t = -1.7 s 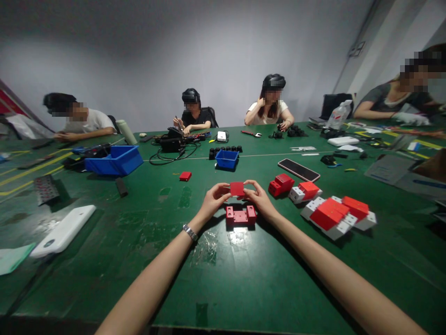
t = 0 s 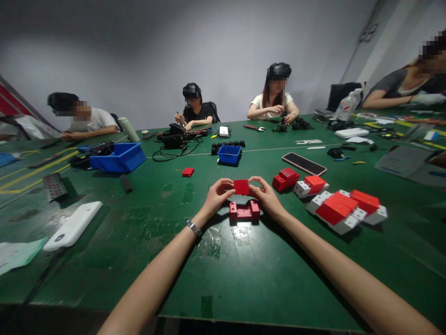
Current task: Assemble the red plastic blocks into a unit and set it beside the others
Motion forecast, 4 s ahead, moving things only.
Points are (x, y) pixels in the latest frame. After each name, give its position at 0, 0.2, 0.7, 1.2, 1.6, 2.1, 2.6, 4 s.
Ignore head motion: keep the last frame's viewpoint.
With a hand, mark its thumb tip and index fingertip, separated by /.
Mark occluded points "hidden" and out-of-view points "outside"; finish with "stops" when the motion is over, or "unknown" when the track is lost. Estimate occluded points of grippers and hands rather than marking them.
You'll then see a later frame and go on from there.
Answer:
left hand: (235, 191)/(232, 184) (235, 191)/(232, 184) (235, 191)/(233, 184) (237, 192)/(233, 185) (237, 192)/(233, 185) (237, 196)/(236, 185) (234, 218)/(237, 204) (236, 218)/(236, 210)

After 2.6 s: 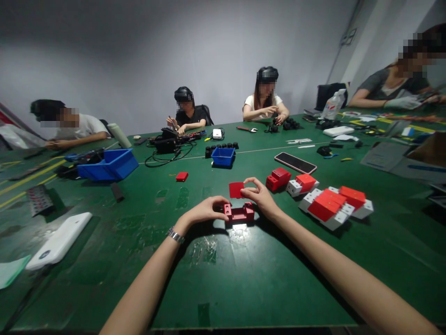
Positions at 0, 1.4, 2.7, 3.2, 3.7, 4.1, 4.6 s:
left hand: (229, 221)/(231, 207) (231, 220)/(231, 212) (230, 219)/(227, 208) (231, 219)/(226, 206) (231, 220)/(227, 204) (230, 218)/(222, 208) (230, 219)/(218, 218)

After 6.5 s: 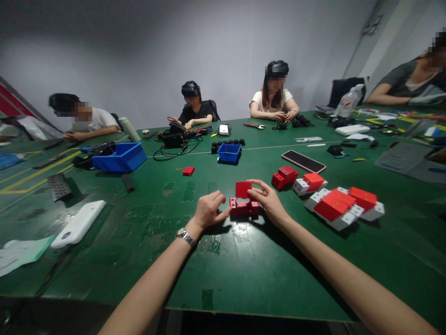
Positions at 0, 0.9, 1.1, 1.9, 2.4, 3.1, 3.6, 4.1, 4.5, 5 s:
left hand: (231, 208)/(225, 204) (235, 213)/(234, 202) stops

